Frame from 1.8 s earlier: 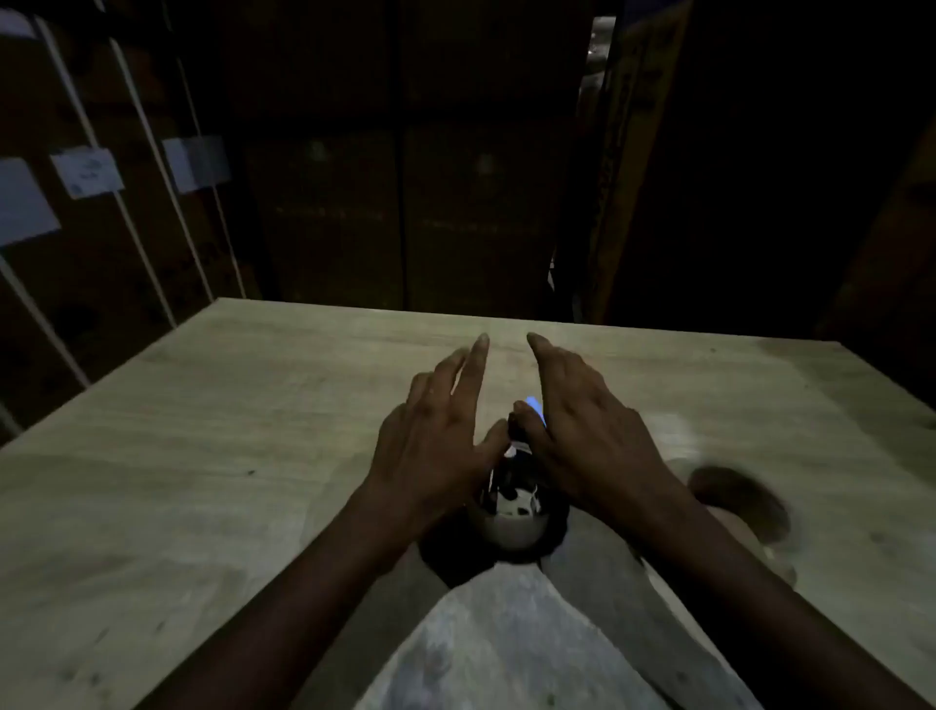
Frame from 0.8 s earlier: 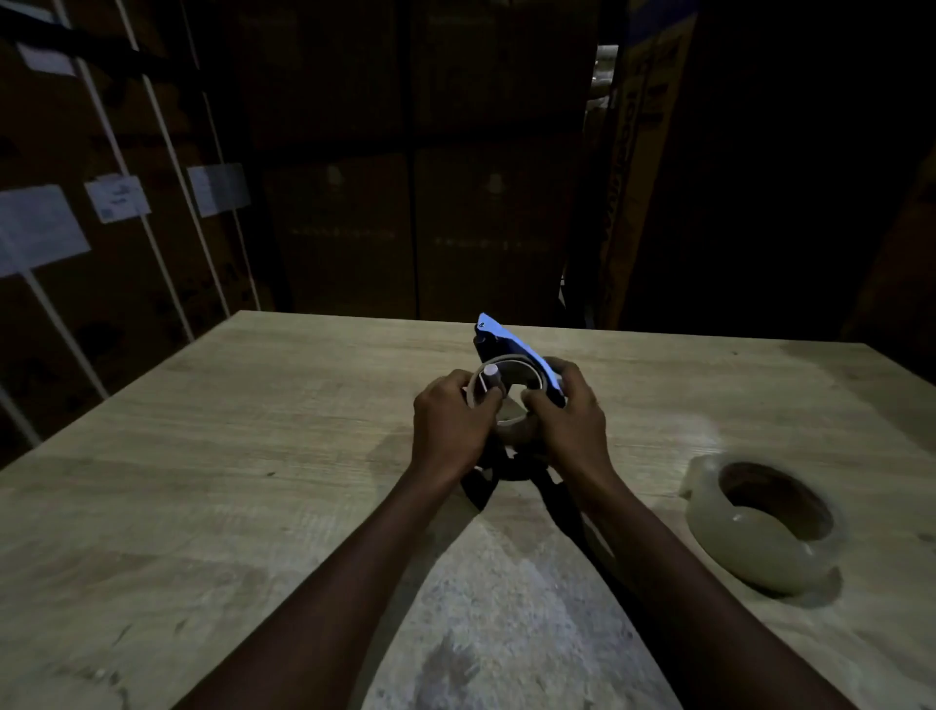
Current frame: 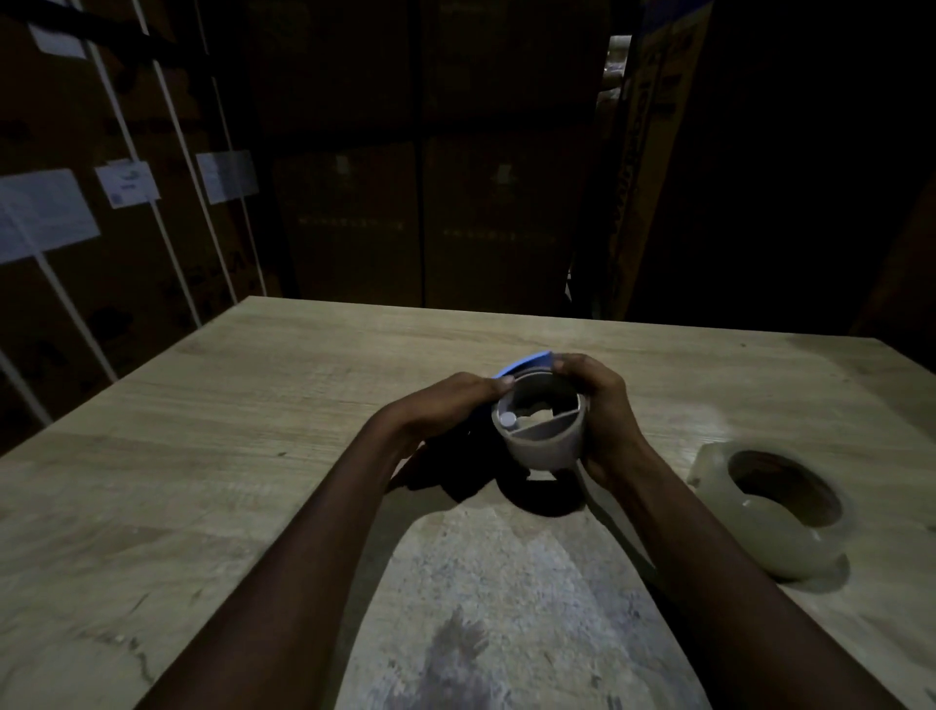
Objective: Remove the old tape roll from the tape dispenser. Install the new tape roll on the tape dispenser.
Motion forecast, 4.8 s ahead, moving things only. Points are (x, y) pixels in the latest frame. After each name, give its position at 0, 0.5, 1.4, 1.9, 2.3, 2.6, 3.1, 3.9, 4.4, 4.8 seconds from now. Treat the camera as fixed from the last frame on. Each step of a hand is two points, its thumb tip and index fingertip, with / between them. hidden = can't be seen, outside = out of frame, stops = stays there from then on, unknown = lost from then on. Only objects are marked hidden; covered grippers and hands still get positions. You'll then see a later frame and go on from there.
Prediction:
blue tape dispenser: (509, 398) (484, 417) (468, 379) (468, 386) (473, 407) (485, 417) (499, 437) (515, 430) stops
nearly empty whitish tape roll: (540, 422) (544, 412) (558, 353) (572, 348) (583, 362) (590, 369) (568, 372) (575, 366) stops
full clear tape roll: (775, 507) (775, 507) (775, 507) (775, 507) (775, 507) (775, 507) (775, 507) (775, 507) (761, 476) (605, 345)
left hand: (511, 377)/(526, 409) (500, 367)/(498, 407) (472, 344)/(465, 311) (466, 350)/(464, 328) (470, 383)/(466, 394) (470, 389)/(477, 393) (485, 396)/(489, 388) (695, 447)/(705, 400) (702, 441)/(717, 422) (554, 346)/(552, 328)
right hand: (556, 366)/(535, 368) (572, 368)/(543, 380) (541, 364)/(584, 326) (600, 344)/(565, 350) (561, 372)/(593, 367) (578, 396)/(589, 378) (580, 373)/(590, 358) (721, 435)/(741, 432) (715, 452)/(740, 475) (587, 381)/(596, 358)

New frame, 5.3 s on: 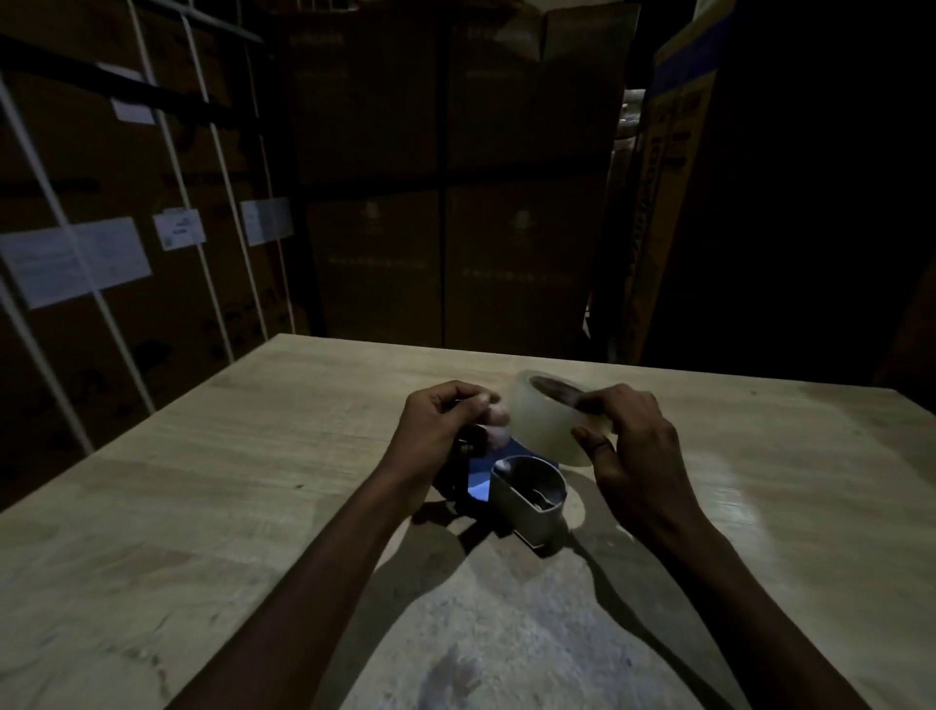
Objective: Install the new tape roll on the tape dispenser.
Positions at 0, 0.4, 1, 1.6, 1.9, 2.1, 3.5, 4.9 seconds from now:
full clear tape roll: (559, 419) (547, 429) (521, 458) (522, 467) (517, 477) (506, 482) (511, 492) (513, 485)
left hand: (480, 403)/(493, 400) (446, 429)/(453, 393) (433, 453)/(438, 418) (429, 450)/(432, 428) (425, 455)/(433, 429) (423, 456)/(431, 434) (431, 472)/(435, 464) (430, 484)/(428, 488)
right hand: (578, 431)/(574, 402) (552, 456)/(559, 420) (522, 484)/(529, 461) (523, 495)/(529, 468) (510, 508)/(517, 487) (495, 508)/(504, 490) (502, 512)/(500, 477) (469, 477)/(516, 487)

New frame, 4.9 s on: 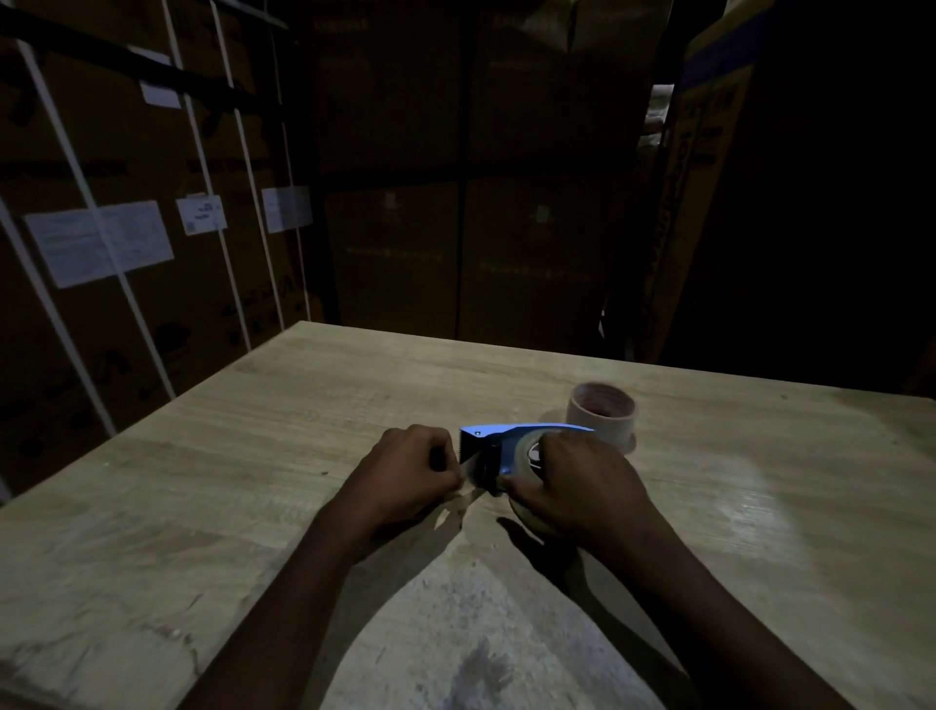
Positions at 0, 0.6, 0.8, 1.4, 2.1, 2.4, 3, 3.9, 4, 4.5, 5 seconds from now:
left hand: (457, 476)/(456, 480) (455, 476)/(453, 478) (453, 473)/(451, 477) (450, 459)/(451, 459) (451, 449)/(455, 448) (453, 445)/(452, 444) (454, 450)/(455, 446) (456, 441)/(456, 440) (456, 440)/(456, 438) (456, 440)/(455, 441) (462, 461)/(462, 448)
right hand: (499, 470)/(547, 483) (516, 475)/(543, 476) (516, 473)/(540, 474) (515, 469)/(534, 466) (517, 470)/(539, 470) stops

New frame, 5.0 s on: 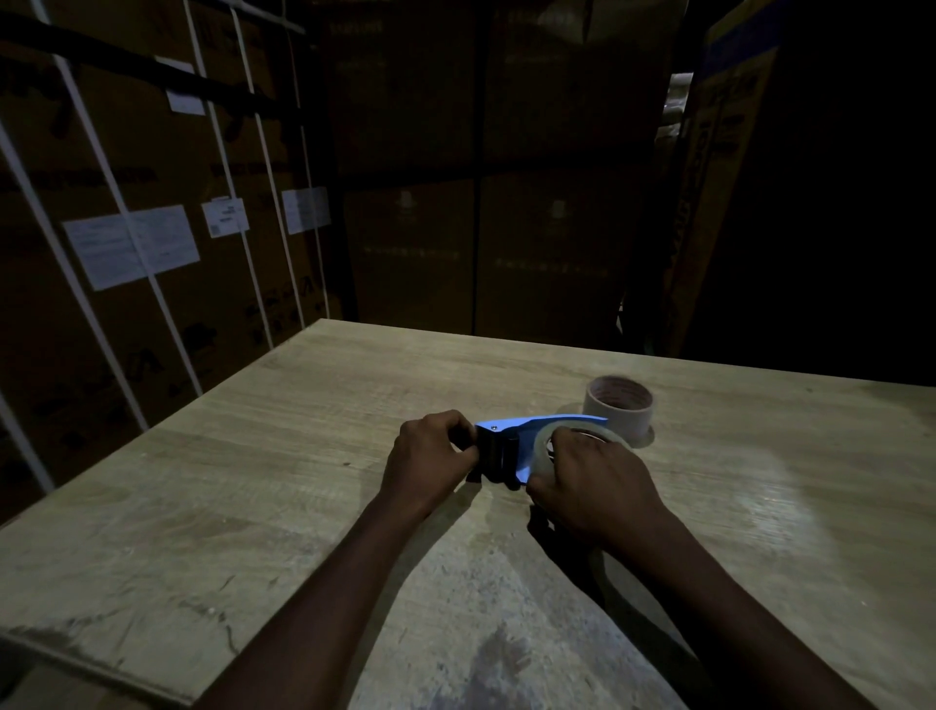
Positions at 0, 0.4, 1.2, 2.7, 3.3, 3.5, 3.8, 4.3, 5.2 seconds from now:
blue tape dispenser: (522, 445) (522, 445) (522, 445) (528, 454) (528, 454) (528, 454) (528, 453) (527, 453) (565, 432)
full clear tape roll: (576, 471) (576, 471) (576, 471) (581, 486) (581, 487) (581, 488) (581, 488) (578, 488) (549, 471)
left hand: (480, 452)/(480, 441) (476, 459)/(474, 448) (475, 434)/(471, 450) (475, 465)/(486, 451) (475, 428)/(468, 456) (472, 428)/(470, 457) (476, 454)/(484, 448) (469, 457)/(478, 448) (471, 437)/(477, 427)
right hand: (532, 464)/(554, 465) (534, 466)/(554, 465) (535, 465)/(557, 467) (579, 444)/(582, 421) (574, 448)/(580, 423) (577, 446)/(581, 422) (575, 447)/(580, 423) (577, 448)/(580, 426) (584, 423)/(604, 417)

